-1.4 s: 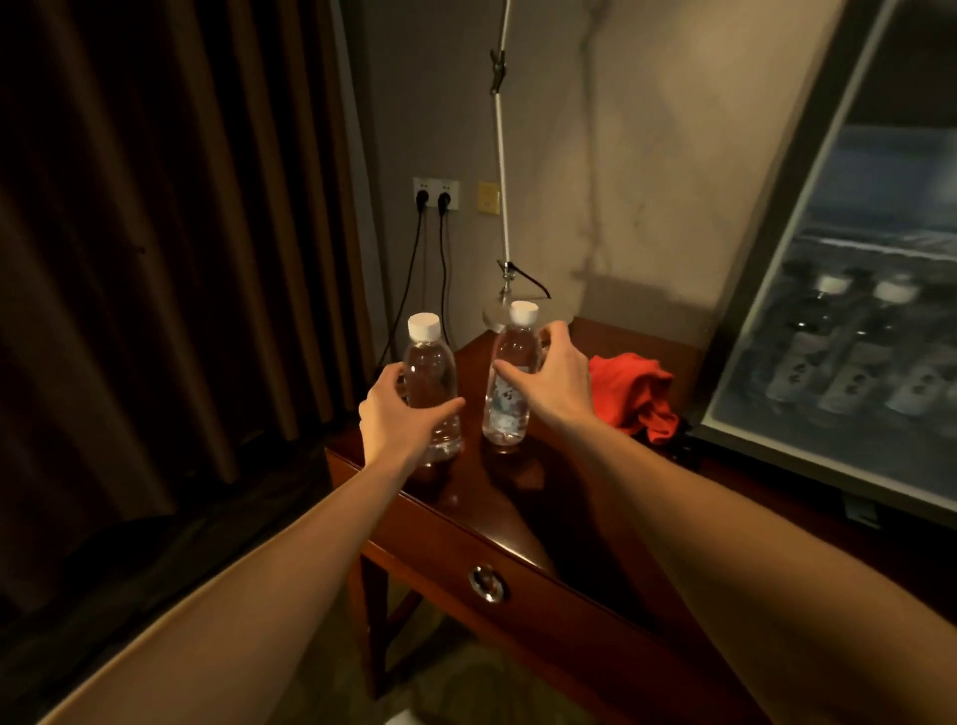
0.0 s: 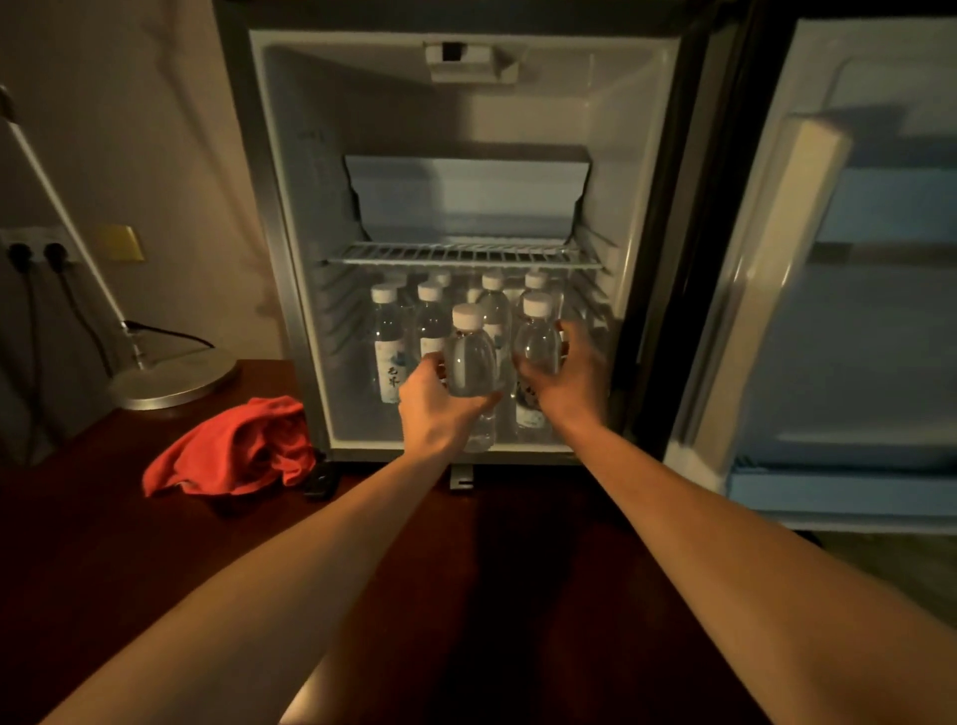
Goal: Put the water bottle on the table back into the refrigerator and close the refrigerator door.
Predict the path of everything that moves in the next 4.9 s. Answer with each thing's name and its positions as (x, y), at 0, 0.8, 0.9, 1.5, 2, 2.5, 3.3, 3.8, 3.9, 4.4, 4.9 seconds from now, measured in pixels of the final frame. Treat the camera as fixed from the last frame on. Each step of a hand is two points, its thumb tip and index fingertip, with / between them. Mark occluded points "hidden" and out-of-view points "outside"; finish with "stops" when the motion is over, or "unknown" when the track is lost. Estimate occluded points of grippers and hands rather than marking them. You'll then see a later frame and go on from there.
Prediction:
clear water bottle with white cap: (471, 377) (493, 346) stops
mini refrigerator door: (837, 284) (837, 284) (837, 284) (837, 284) (837, 284) (837, 284) (794, 276) (792, 283) (801, 288) (753, 320) (673, 378)
left hand: (504, 391)/(454, 355) (511, 363)/(486, 349) (509, 362)/(487, 346) (489, 387)/(470, 368) (492, 426)/(484, 392) (663, 459)/(676, 423) (889, 558)/(867, 477) (937, 557)/(869, 478) (937, 568)/(870, 494) outside outside
right hand: (511, 352)/(547, 324) (523, 342)/(545, 316) (518, 341)/(544, 312) (517, 366)/(543, 360) (544, 376)/(559, 352) (741, 427)/(733, 415) outside outside outside outside unknown

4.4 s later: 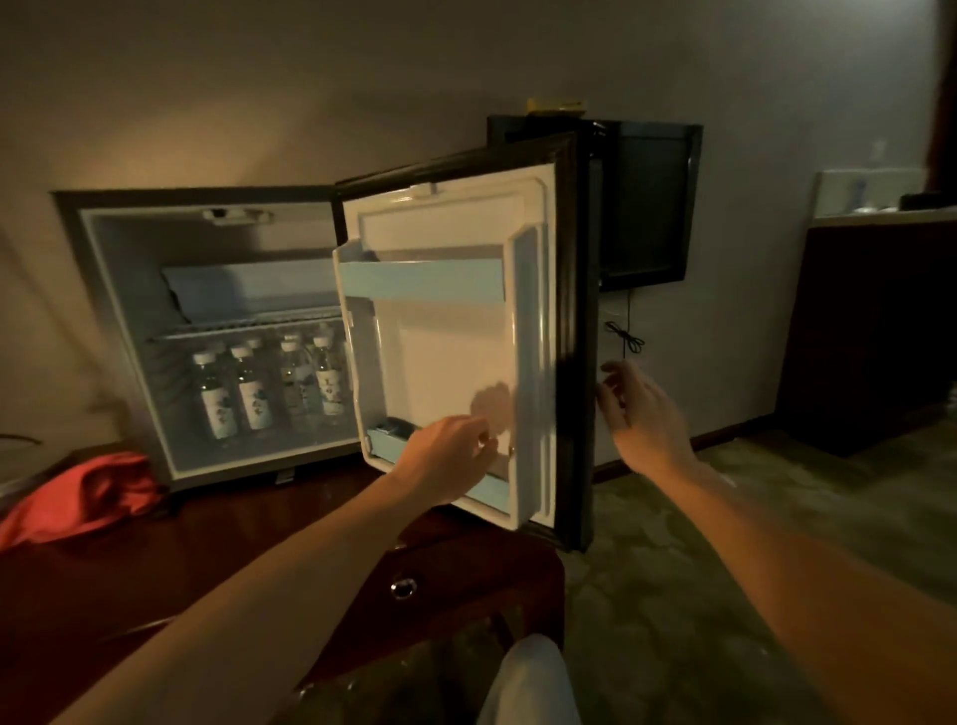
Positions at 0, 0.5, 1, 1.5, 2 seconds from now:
mini refrigerator door: (456, 336) (390, 371) (286, 347) (290, 335) (291, 335)
left hand: (494, 439)/(484, 448) (277, 495)/(266, 508) (66, 555)/(69, 550) (155, 487)/(153, 444) (225, 469)/(214, 427)
right hand: (598, 384)/(600, 371) (370, 499)/(384, 440) (186, 492)/(182, 445) (212, 448)/(207, 408) (240, 428)/(228, 389)

